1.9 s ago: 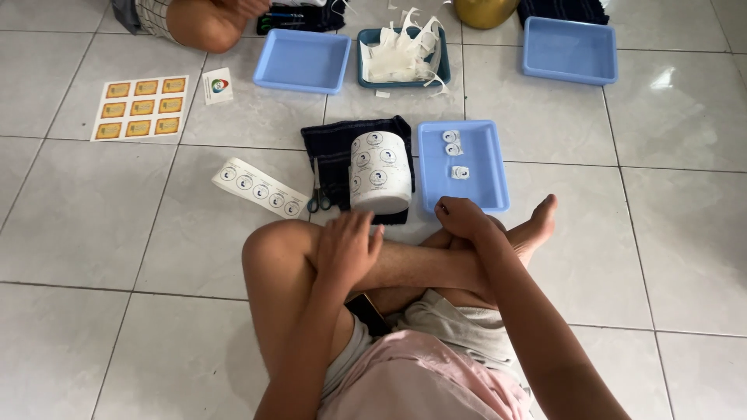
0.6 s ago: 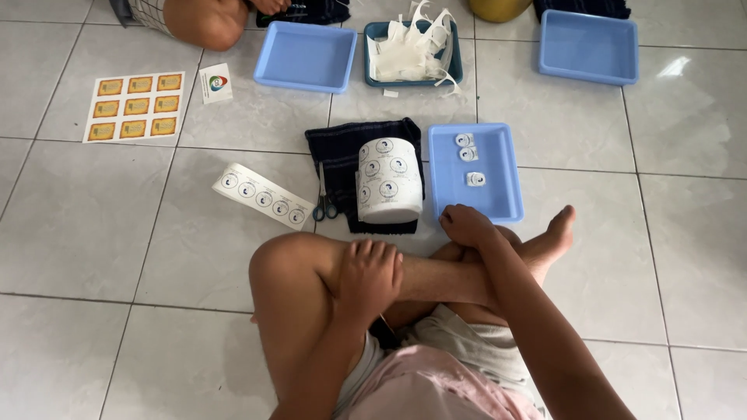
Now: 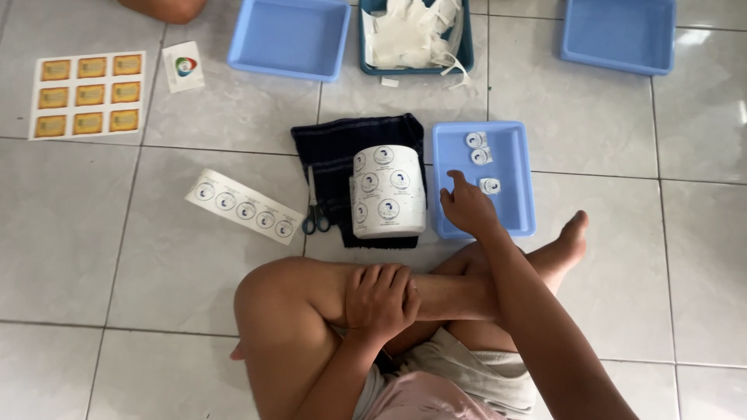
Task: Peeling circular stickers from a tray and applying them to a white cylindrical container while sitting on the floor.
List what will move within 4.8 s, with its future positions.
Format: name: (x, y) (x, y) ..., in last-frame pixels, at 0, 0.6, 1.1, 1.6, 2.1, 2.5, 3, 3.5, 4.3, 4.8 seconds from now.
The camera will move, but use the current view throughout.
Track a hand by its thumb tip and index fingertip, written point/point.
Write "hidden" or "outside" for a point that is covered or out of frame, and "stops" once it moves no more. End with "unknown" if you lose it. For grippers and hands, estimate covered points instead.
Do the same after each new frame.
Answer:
round white sticker with blue logo: (476, 140) (476, 140) (476, 140) (476, 140) (476, 140) (476, 140) (476, 140) (467, 144) (461, 158) (458, 163)
round white sticker with blue logo: (481, 156) (464, 165) (451, 164) (451, 181) (450, 189) (451, 193) (455, 200) (470, 179) stops
left hand: (414, 283)/(409, 271) (414, 273)/(415, 260) (413, 276)/(415, 261) (413, 294)/(414, 281) (413, 296)/(410, 284) (411, 297)/(410, 286) (412, 301)/(412, 288) (419, 281)/(419, 265) stops
right hand: (445, 196)/(449, 179) (471, 157)/(486, 152) (450, 163)/(463, 166) (459, 179)/(461, 184) (458, 188)/(461, 191) (458, 192)/(460, 193) (463, 188)/(471, 194) (479, 159)/(473, 151) (469, 165)/(467, 142) (460, 166)/(469, 162)

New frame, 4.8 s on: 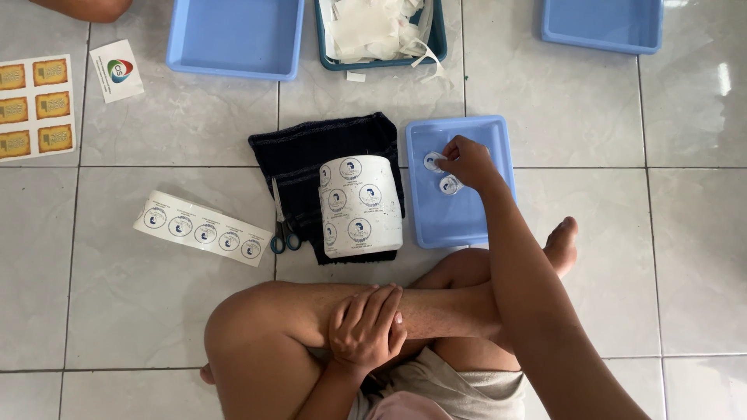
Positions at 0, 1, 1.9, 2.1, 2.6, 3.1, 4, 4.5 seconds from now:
round white sticker with blue logo: (434, 162) (437, 148) (425, 170) (437, 187) (449, 210) stops
left hand: (396, 314)/(399, 291) (397, 323)/(400, 301) (393, 336)/(394, 317) (394, 340)/(393, 323) (396, 341)/(394, 326) (397, 335)/(395, 319) (393, 332)/(393, 312) (393, 330)/(392, 310)
right hand: (437, 164)/(446, 159) (443, 151)/(445, 153) (432, 177)/(435, 173) (441, 194)/(444, 193) (455, 210)/(460, 212) (464, 205)/(467, 217) (459, 213)/(458, 228) (446, 213)/(451, 228)

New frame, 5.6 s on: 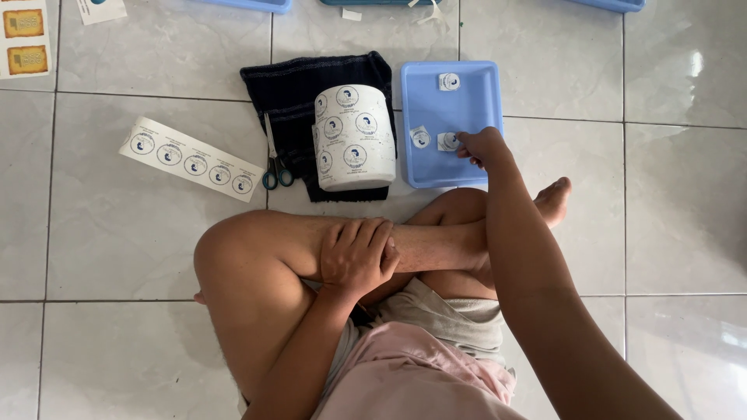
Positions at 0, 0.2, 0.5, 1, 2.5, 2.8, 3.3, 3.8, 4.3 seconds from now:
round white sticker with blue logo: (448, 142) (445, 139) (438, 137) (428, 135) (461, 129) (431, 144) (385, 96) (436, 83) (443, 122)
left hand: (390, 240)/(390, 224) (390, 238)/(389, 225) (390, 238)/(391, 223) (394, 238)/(394, 221) (397, 204)/(386, 173) (405, 154)/(381, 124) (373, 107)/(371, 87) (370, 53)/(364, 78) (356, 89)/(354, 105)
right hand: (463, 137)/(462, 154) (459, 135)/(459, 149) (450, 132)/(452, 144) (440, 132)/(443, 145) (476, 130)/(483, 113) (443, 144)/(450, 109) (396, 100)/(396, 91) (443, 86)/(447, 81) (450, 122)/(452, 120)

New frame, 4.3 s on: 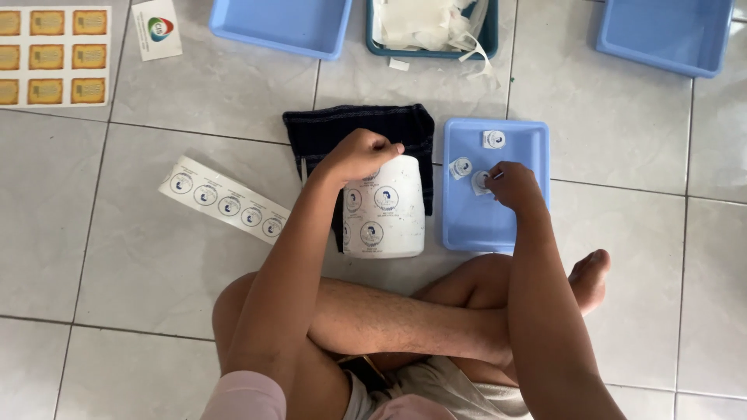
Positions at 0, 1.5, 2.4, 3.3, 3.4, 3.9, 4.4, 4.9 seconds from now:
round white sticker with blue logo: (482, 182) (410, 174) (409, 172) (408, 171) (407, 171) (415, 169) (406, 174) (406, 174)
left hand: (396, 148)/(391, 161) (384, 139)/(402, 150) (397, 174)/(401, 156) (396, 183)/(399, 148) (396, 184)/(399, 150) (392, 144)/(396, 145) (397, 167)/(392, 144) (394, 169)/(392, 142)
right hand: (490, 184)/(492, 180) (416, 171)/(414, 174) (414, 170)/(418, 174) (415, 170)/(419, 171) (415, 170)/(419, 172) (417, 165)/(419, 167) (412, 171)/(417, 174) (415, 173)/(418, 174)

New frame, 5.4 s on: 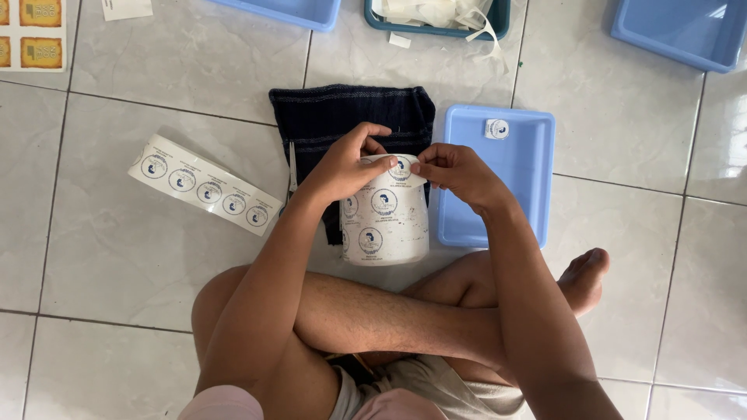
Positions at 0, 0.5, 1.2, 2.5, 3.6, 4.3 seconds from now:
left hand: (390, 163)/(389, 134) (390, 165)/(393, 140) (391, 169)/(396, 147) (393, 163)/(396, 147) (395, 175)/(397, 146) (391, 162)/(396, 161)
right hand: (413, 170)/(416, 170) (416, 172)/(419, 170) (416, 169)/(419, 169) (408, 159)/(411, 158) stops

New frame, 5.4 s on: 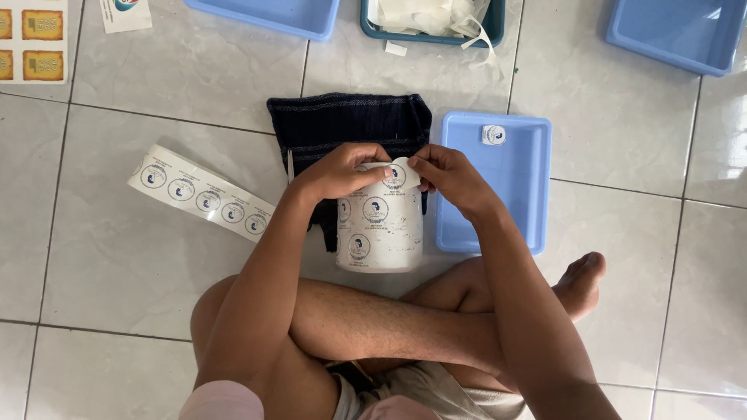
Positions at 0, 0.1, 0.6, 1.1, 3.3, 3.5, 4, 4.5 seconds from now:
left hand: (388, 174)/(391, 175) (388, 174)/(392, 175) (390, 172)/(391, 175) (390, 172)/(393, 175) (288, 245)/(292, 240) (302, 262)/(305, 267) (347, 281)/(349, 280) (419, 324)/(401, 291)
right hand: (411, 161)/(410, 171) (410, 160)/(410, 171) (408, 170)/(411, 173) (417, 174)/(420, 174) (727, 31)/(716, 53) outside/(533, 27) (483, 244)/(471, 235) (465, 237)/(441, 245)

